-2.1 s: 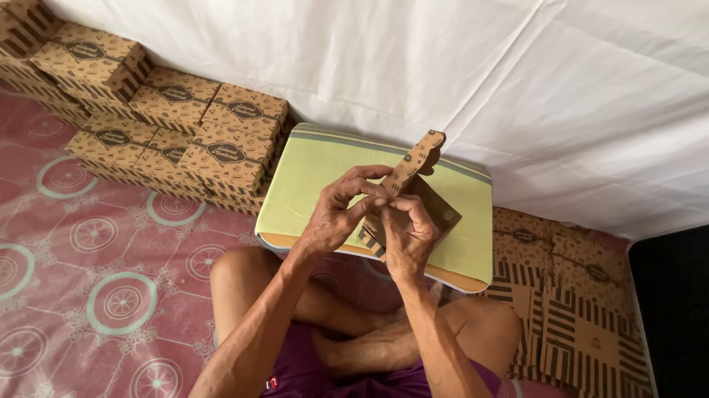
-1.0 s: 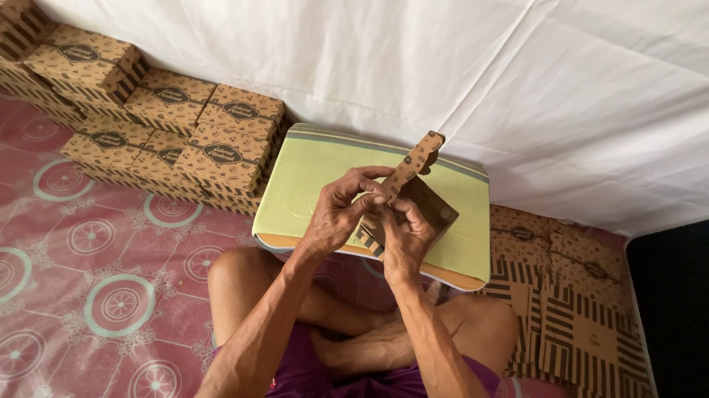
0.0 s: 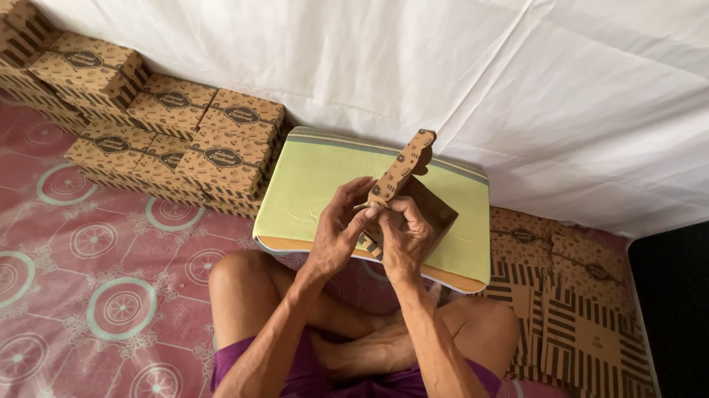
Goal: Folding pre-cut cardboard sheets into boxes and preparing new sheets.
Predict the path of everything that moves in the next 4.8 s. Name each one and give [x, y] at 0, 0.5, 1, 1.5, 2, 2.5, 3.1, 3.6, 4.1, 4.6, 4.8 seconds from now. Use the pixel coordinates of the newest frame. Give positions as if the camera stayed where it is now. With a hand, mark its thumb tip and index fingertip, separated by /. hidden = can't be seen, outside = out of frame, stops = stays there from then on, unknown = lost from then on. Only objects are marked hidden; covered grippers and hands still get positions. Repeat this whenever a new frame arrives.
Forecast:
brown printed cardboard box: [410, 205] [410, 205] [400, 212] [390, 200] [365, 204] [372, 198] [362, 198] stops
left hand: [377, 211]/[371, 177] [375, 222]/[375, 189] [381, 231]/[367, 197] [354, 187]/[357, 168] [337, 170]/[340, 170] [362, 178]/[359, 162] [417, 186]/[417, 186] [416, 193]/[413, 193] [421, 197]/[418, 199] [417, 192]/[414, 194] [418, 190]/[413, 193]
right hand: [372, 207]/[374, 212] [365, 199]/[370, 206] [439, 185]/[451, 176] [429, 230]/[435, 232] [415, 226]/[423, 223] [426, 187]/[434, 186] [427, 189]/[429, 189] [426, 192]/[428, 192] [423, 193]/[426, 193] [426, 196]/[426, 194] [429, 203]/[431, 190]

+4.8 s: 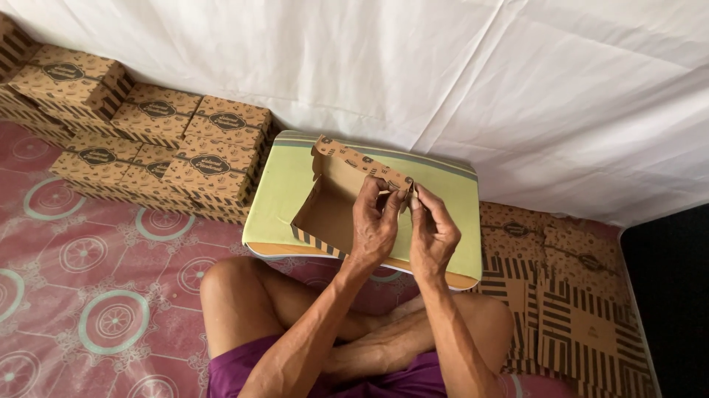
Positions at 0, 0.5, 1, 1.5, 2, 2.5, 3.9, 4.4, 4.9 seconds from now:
brown printed cardboard box: [348, 202] [350, 202] [349, 201] [351, 201] [354, 200] [356, 202] [380, 209] stops
left hand: [402, 189]/[398, 193] [406, 190]/[401, 190] [405, 187]/[405, 191] [405, 188]/[404, 191] [370, 188]/[374, 184] [317, 154]/[323, 150] [335, 177]/[329, 177] [337, 175]/[335, 175] [338, 179]/[337, 169]
right hand: [415, 202]/[416, 188] [408, 213]/[415, 187] [408, 210]/[416, 187] [413, 194]/[416, 174] [412, 183]/[416, 173] [419, 176]/[415, 171] [437, 179]/[435, 198] stops

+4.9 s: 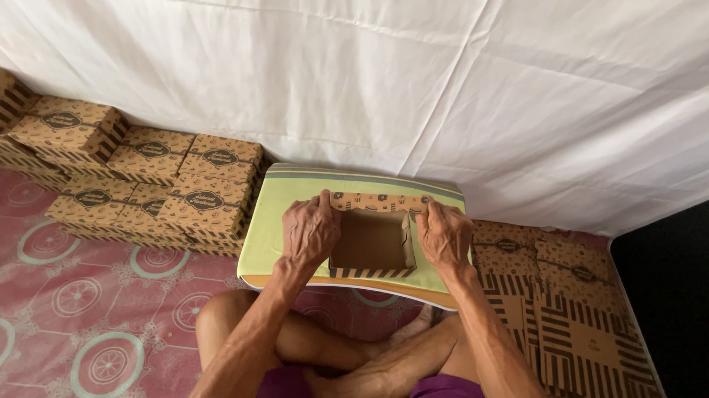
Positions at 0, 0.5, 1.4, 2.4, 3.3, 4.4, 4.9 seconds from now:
left hand: [330, 206]/[329, 197] [325, 208]/[342, 172] [324, 210]/[328, 186] [329, 219]/[331, 188] [334, 267]/[346, 242] [328, 269]/[340, 243] [366, 271]/[376, 260]
right hand: [425, 205]/[427, 214] [423, 202]/[412, 184] [428, 210]/[425, 206] [429, 218]/[425, 207] [428, 267]/[412, 243] [415, 276]/[409, 251] [379, 267]/[375, 264]

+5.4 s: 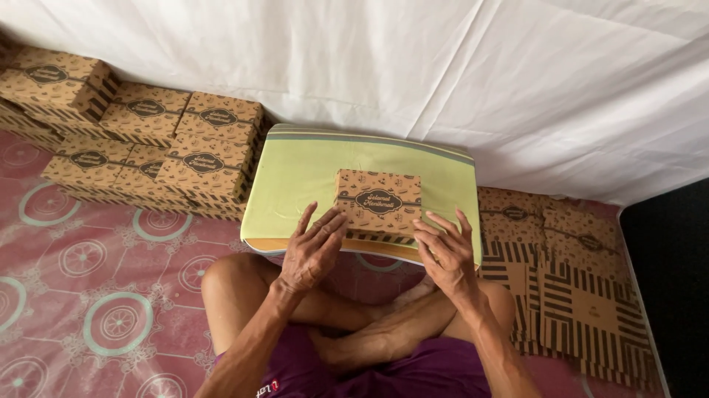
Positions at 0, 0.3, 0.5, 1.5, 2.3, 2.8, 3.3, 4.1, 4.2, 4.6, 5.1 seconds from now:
left hand: [340, 233]/[349, 224] [355, 236]/[363, 230] [388, 234]/[395, 233] [358, 228]/[366, 232] [337, 210]/[332, 195] [385, 186]/[373, 185] [359, 171]/[360, 175] [361, 173]/[362, 179] [375, 182]/[374, 184] [370, 180]/[368, 183] [341, 197]/[332, 184]
right hand: [419, 238]/[414, 235] [410, 238]/[405, 236] [393, 234]/[388, 231] [413, 234]/[409, 233] [430, 217]/[430, 215] [393, 183]/[384, 176] [408, 179]/[400, 178] [399, 180]/[394, 186] [396, 181]/[394, 185] [388, 185]/[387, 185] [401, 181]/[405, 169]

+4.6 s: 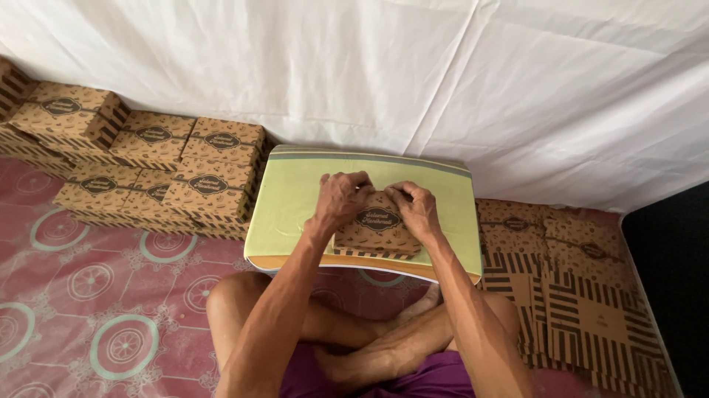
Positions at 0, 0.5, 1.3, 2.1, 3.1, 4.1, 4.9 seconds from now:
left hand: [370, 190]/[368, 192] [342, 207]/[333, 194] [342, 220]/[334, 244] [340, 197]/[332, 220] [372, 204]/[360, 188] [376, 201]/[362, 185] [384, 251]/[380, 212]
right hand: [387, 193]/[386, 194] [399, 189]/[403, 178] [415, 224]/[421, 202] [411, 226]/[414, 202] [419, 195]/[412, 187] [415, 207]/[415, 190] [386, 233]/[383, 207]

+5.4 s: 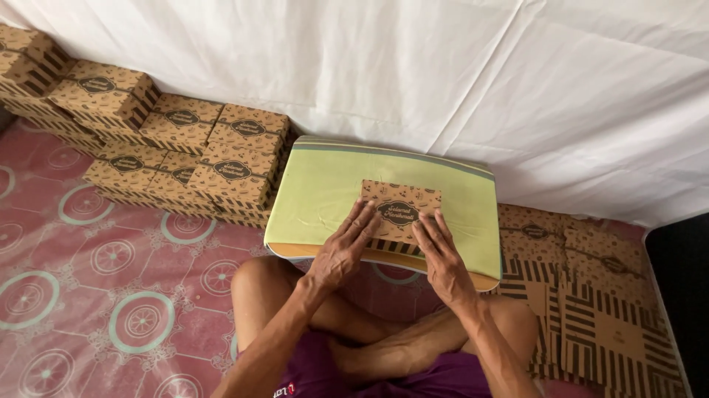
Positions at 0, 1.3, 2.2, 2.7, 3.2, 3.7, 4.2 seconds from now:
brown printed cardboard box: [399, 216] [116, 205] [162, 179] [154, 180] [153, 178] [155, 174] [149, 170]
left hand: [363, 235]/[382, 214] [103, 223]/[78, 240] [146, 192]/[126, 205] [175, 181]/[154, 206] [221, 190]/[183, 182] [207, 193]/[180, 181] [208, 188]/[177, 172]
right hand: [424, 245]/[412, 224] [396, 319]/[397, 293] [451, 327]/[449, 314] unknown

